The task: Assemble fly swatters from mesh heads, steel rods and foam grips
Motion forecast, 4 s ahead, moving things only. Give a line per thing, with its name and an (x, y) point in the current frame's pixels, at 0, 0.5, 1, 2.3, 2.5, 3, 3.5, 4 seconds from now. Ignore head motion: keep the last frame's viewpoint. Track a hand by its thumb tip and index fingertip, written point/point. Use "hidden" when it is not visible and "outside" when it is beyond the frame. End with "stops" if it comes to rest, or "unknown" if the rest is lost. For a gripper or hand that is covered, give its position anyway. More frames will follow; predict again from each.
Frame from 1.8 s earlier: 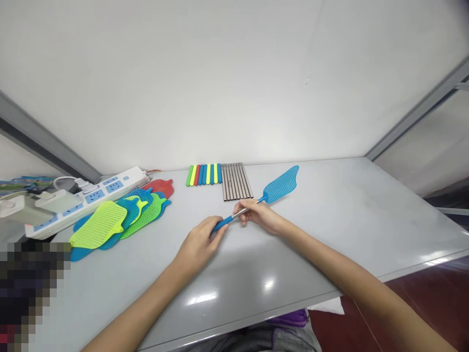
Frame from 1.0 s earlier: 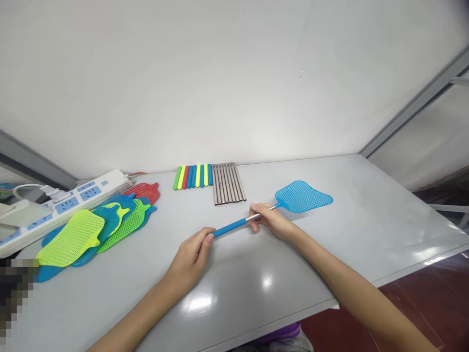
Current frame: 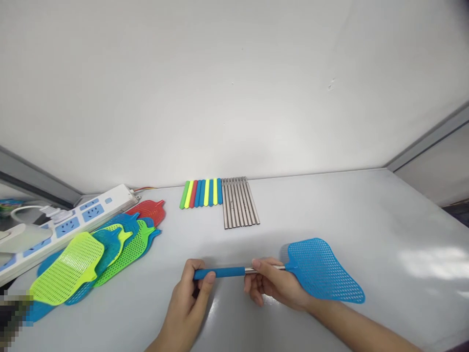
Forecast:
blue fly swatter with telescopic steel rod and blue grip: (276, 268) (274, 255) (274, 242) (273, 233) (261, 239) (249, 289) (249, 304) (243, 305)
left hand: (213, 274)/(208, 278) (209, 272)/(208, 274) (212, 278)/(216, 263) (236, 304)/(247, 288) (233, 310)/(248, 294) (235, 300)/(249, 283) (222, 296)/(243, 291) (216, 301)/(240, 299)
right hand: (258, 255)/(247, 293) (260, 247)/(258, 266) (266, 247)/(261, 248) (270, 237)/(265, 256) (265, 247)/(261, 265) (255, 287)/(247, 307) (250, 301)/(253, 319) (246, 305)/(251, 317)

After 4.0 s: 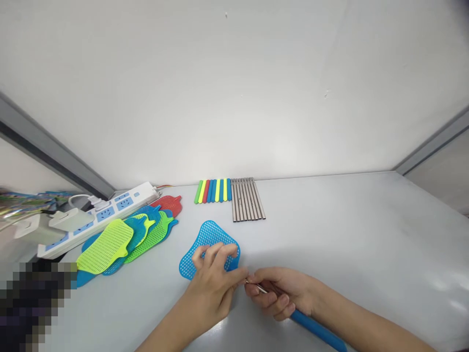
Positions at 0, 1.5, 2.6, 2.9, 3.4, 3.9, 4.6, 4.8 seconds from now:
blue fly swatter with telescopic steel rod and blue grip: (251, 283) (243, 272) (254, 267) (254, 277) (249, 290) (247, 291) (241, 283) (239, 281)
left hand: (227, 278)/(248, 278) (221, 261)/(232, 262) (217, 240)/(206, 221) (247, 281)/(259, 266) (253, 286)/(248, 297) (245, 281)/(242, 291) (240, 271)/(234, 281) (239, 269)/(232, 277)
right hand: (254, 282)/(258, 291) (255, 278)/(259, 291) (258, 264)/(265, 280) (255, 276)/(259, 288) (253, 295)/(258, 305) (248, 284)/(254, 299) (246, 281)/(250, 296) (247, 280)/(251, 298)

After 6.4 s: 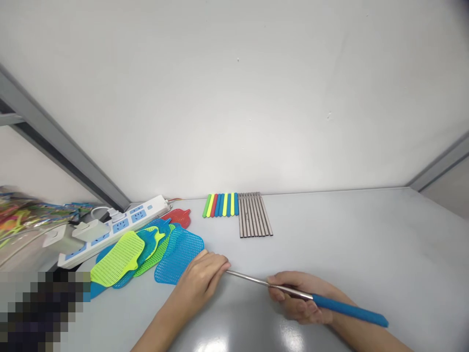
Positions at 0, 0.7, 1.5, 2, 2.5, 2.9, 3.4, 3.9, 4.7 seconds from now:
blue fly swatter with telescopic steel rod and blue grip: (249, 278) (244, 264) (245, 263) (233, 273) (230, 277) (230, 274) (232, 267) (227, 271) (223, 280)
left hand: (225, 266)/(225, 274) (225, 267)/(236, 263) (220, 268)/(240, 254) (246, 279)/(258, 269) (252, 279)/(252, 281) (254, 277)/(252, 279) (235, 268)/(236, 274) (243, 274)/(230, 281) (244, 284)/(258, 277)
right hand: (272, 279)/(279, 296) (273, 269)/(262, 261) (276, 251)/(269, 279) (270, 264)/(263, 295) (266, 276)/(276, 293) (268, 275)/(282, 291) (273, 266)/(288, 283) (269, 266)/(277, 294) (268, 267)/(266, 303)

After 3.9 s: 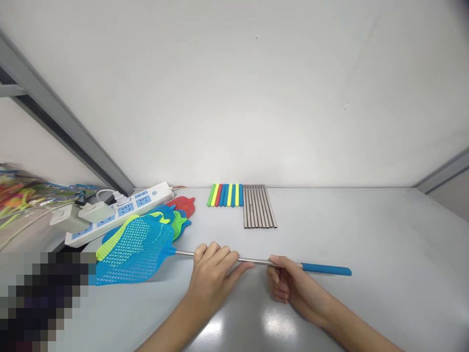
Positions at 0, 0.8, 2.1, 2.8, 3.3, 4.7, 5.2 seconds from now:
blue fly swatter with telescopic steel rod and blue grip: (232, 259) (227, 267) (228, 266) (230, 264) (232, 262) (233, 252) (234, 245)
left hand: (247, 263)/(234, 268) (249, 272)/(263, 266) (258, 276)/(255, 274) (250, 270)/(249, 271) (248, 268)/(249, 264) (233, 255)/(226, 255) (226, 248)/(220, 249)
right hand: (273, 257)/(281, 284) (273, 257)/(270, 291) (269, 264)/(267, 295) (268, 265)/(279, 292) (273, 265)/(284, 287) (282, 254)/(296, 274) (286, 247)/(302, 265)

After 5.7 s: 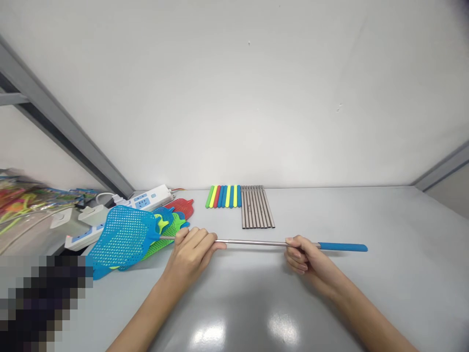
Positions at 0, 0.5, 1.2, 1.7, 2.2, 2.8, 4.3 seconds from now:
blue fly swatter with telescopic steel rod and blue grip: (233, 242) (234, 240) (235, 240) (224, 248) (214, 253) (209, 248) (210, 246)
left hand: (220, 243)/(214, 246) (216, 242)/(211, 245) (218, 243)/(223, 238) (232, 255)/(244, 244) (233, 261)/(247, 247) (230, 252)/(238, 250) (224, 250)/(231, 249)
right hand: (288, 240)/(305, 258) (292, 238)/(309, 255) (289, 234)/(302, 254) (281, 241)/(289, 266) (277, 249)/(289, 270) (278, 249)/(292, 268) (281, 248)/(296, 266)

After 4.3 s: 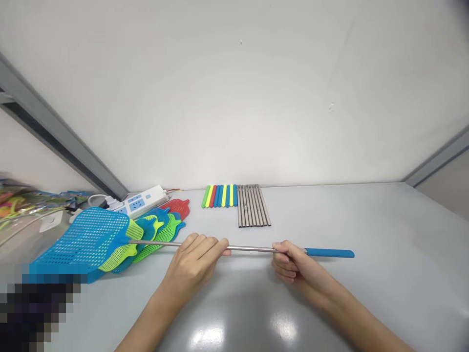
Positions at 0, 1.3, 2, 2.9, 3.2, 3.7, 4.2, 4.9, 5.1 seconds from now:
blue fly swatter with telescopic steel rod and blue grip: (205, 246) (207, 245) (206, 253) (204, 253) (207, 250) (207, 247) (205, 238) (197, 208) (196, 207)
left hand: (220, 250)/(227, 249) (212, 247)/(221, 245) (224, 252)/(226, 255) (228, 252)/(228, 254) (221, 248)/(222, 250) (226, 253)/(227, 249) (260, 248)/(267, 251) (259, 216)/(246, 227) (254, 214)/(243, 223)
right hand: (276, 246)/(291, 263) (278, 244)/(293, 264) (282, 243)/(292, 284) (273, 249)/(293, 271) (279, 245)/(299, 266) (279, 242)/(294, 266) (276, 230)/(291, 262) (267, 207)/(288, 225) (270, 204)/(292, 224)

